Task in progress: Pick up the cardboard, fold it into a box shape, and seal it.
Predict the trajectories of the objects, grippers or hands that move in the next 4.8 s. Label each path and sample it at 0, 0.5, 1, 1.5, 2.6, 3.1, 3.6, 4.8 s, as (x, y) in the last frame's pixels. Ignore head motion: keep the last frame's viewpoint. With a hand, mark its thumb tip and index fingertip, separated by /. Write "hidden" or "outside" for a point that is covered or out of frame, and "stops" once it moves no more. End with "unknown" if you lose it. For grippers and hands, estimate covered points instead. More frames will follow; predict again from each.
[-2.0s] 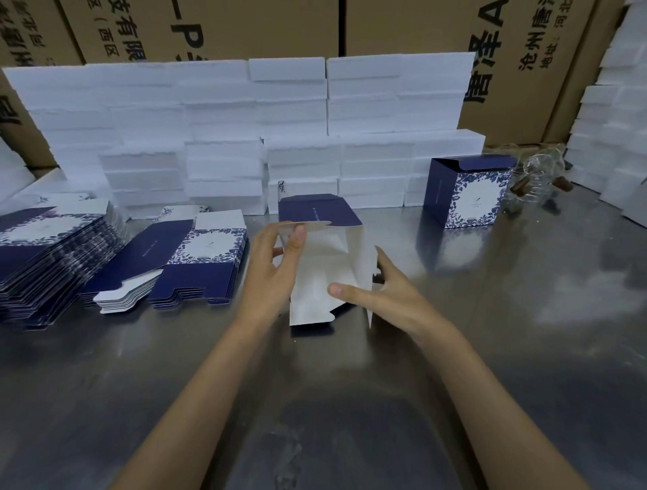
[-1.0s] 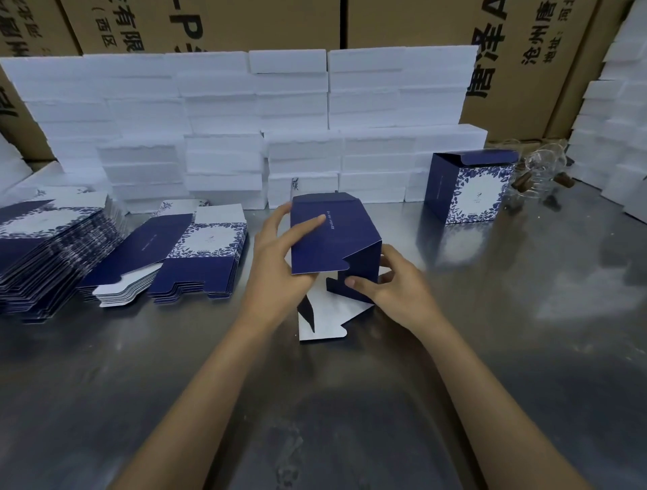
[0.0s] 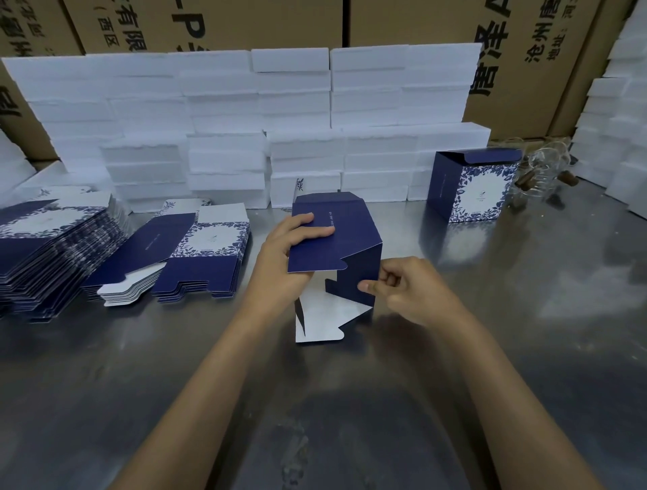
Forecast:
navy floral cardboard box: (336, 259) (340, 258) (343, 259) (344, 261) (335, 227) (361, 248) (353, 250) (352, 257)
left hand: (314, 266)/(330, 228) (319, 267)/(334, 229) (348, 301)/(345, 221) (338, 252)/(341, 237) (290, 232)/(294, 214) (364, 294)/(370, 309) (296, 234)/(292, 234) (342, 252)/(343, 233)
right hand: (358, 283)/(390, 293) (368, 248)/(390, 267) (351, 253)/(357, 223) (348, 253)/(350, 235) (412, 225)/(405, 220) (373, 240)/(370, 219) (352, 260)/(352, 229) (357, 253)/(356, 236)

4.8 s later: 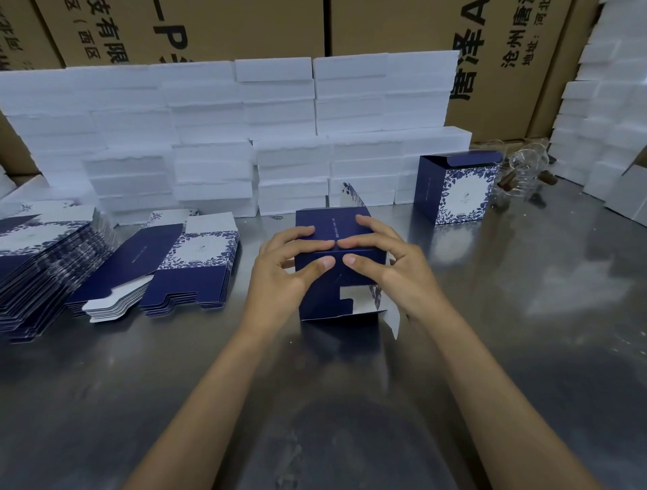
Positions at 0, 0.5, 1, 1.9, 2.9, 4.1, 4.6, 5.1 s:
navy floral cardboard box: (340, 263) (339, 262) (335, 259) (354, 256) (351, 270) (354, 272) (349, 274) (355, 283)
left hand: (330, 259)/(330, 240) (321, 254)/(328, 238) (344, 298)/(331, 273) (339, 300)/(313, 238) (300, 228)/(312, 226) (307, 221)/(301, 239) (320, 215)/(323, 221) (321, 237)/(330, 221)
right hand: (344, 259)/(343, 243) (355, 258)/(351, 243) (387, 242)/(373, 223) (359, 261)/(374, 249) (363, 229)/(375, 212) (364, 252)/(369, 223) (379, 223)/(380, 213) (382, 246)/(401, 271)

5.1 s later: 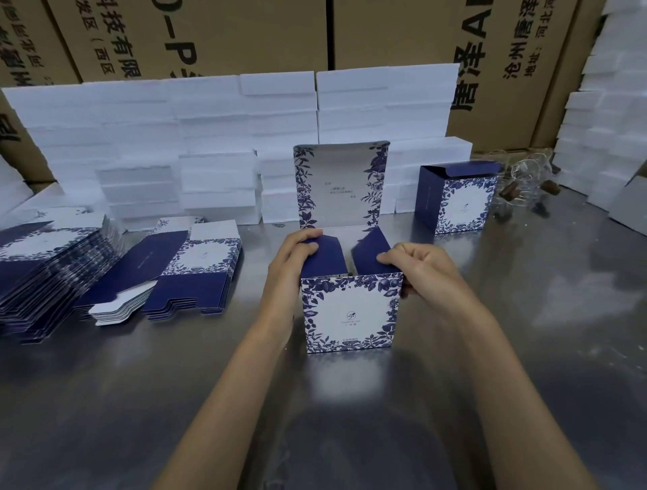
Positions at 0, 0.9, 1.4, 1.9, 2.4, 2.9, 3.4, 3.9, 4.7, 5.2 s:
navy floral cardboard box: (349, 292) (360, 299) (364, 300) (364, 301) (365, 304) (360, 303) (371, 293) (481, 252) (488, 217) (491, 220)
left hand: (315, 246)/(325, 231) (323, 249)/(304, 219) (321, 243)/(321, 239) (334, 233)/(342, 245) (341, 230)/(345, 231) (352, 285)/(357, 276) (357, 284)/(361, 262) (463, 242)/(475, 217) (481, 209)/(488, 177) (361, 251)/(353, 218)
right hand: (376, 256)/(394, 281) (387, 232)/(378, 211) (378, 235)/(375, 234) (358, 231)/(355, 245) (358, 232)/(363, 238) (374, 289)/(371, 272) (401, 286)/(386, 261) (456, 274)/(484, 233) (468, 233)/(501, 191) (359, 275)/(367, 227)

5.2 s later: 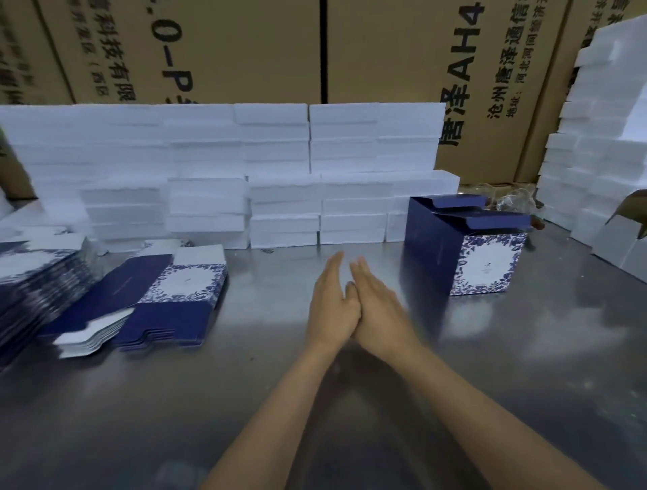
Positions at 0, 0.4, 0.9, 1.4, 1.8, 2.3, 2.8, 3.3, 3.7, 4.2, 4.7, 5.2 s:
navy floral cardboard box: (149, 289) (153, 289) (147, 283) (219, 266) (331, 284) (332, 273) (325, 278) (323, 277) (318, 289) (312, 321) (321, 292) (331, 287)
left hand: (348, 283)/(341, 249) (180, 311)/(139, 294) (140, 303)/(137, 282) (203, 301)/(217, 259) (266, 303)/(270, 279) (257, 282)/(278, 276) (324, 315)/(273, 278) (278, 302)/(270, 279) (260, 296)/(263, 283) (235, 274)/(244, 280) (253, 286)/(267, 293) (313, 352)/(311, 278)
right hand: (346, 308)/(355, 258) (203, 322)/(210, 317) (188, 295)/(197, 289) (268, 276)/(257, 279) (376, 295)/(367, 288) (390, 297)/(378, 277) (331, 350)/(362, 374) (380, 300)/(369, 284) (374, 296)/(363, 277) (367, 294)/(353, 286) (382, 280)/(364, 284) (385, 279)/(363, 288)

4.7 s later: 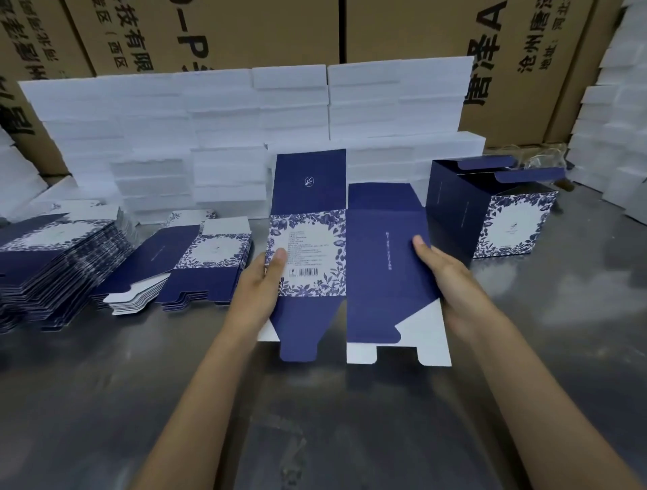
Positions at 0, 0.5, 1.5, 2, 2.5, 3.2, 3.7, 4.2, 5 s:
navy floral cardboard box: (347, 255) (358, 249) (330, 268) (330, 267) (343, 267) (353, 269) stops
left hand: (285, 247)/(297, 254) (344, 305)/(341, 237) (310, 272)/(319, 244) (315, 271)/(319, 244) (324, 270)/(329, 243) (351, 299)/(350, 242) (346, 264)/(349, 248) (347, 262)/(350, 249) (341, 262)/(344, 247)
right hand: (409, 238)/(391, 244) (413, 237)/(390, 248) (351, 305)/(372, 303) (356, 301)/(382, 312) (368, 285)/(400, 298) (365, 253)/(373, 226) (359, 269)/(361, 246) (356, 262)/(359, 249) (365, 259)/(361, 247)

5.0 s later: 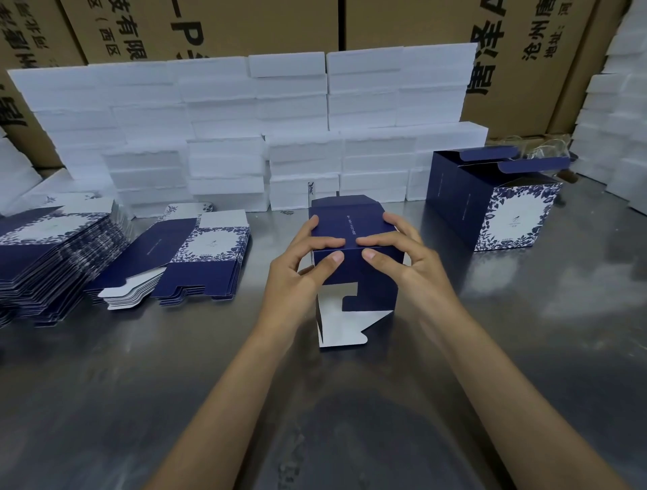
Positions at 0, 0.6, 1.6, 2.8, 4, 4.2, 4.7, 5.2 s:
navy floral cardboard box: (354, 264) (355, 263) (348, 237) (339, 254) (349, 262) (351, 262) (350, 259) (346, 256)
left hand: (340, 256)/(343, 241) (337, 258)/(341, 240) (344, 282)/(334, 279) (324, 256)/(325, 235) (340, 258)/(345, 243) (336, 258)/(344, 241) (323, 263)/(337, 258) (352, 283)/(339, 261)
right hand: (364, 252)/(360, 240) (373, 253)/(373, 240) (392, 245)/(380, 219) (383, 286)/(358, 230) (363, 261)/(359, 247) (367, 260)/(361, 246) (374, 257)/(368, 233) (396, 274)/(377, 237)

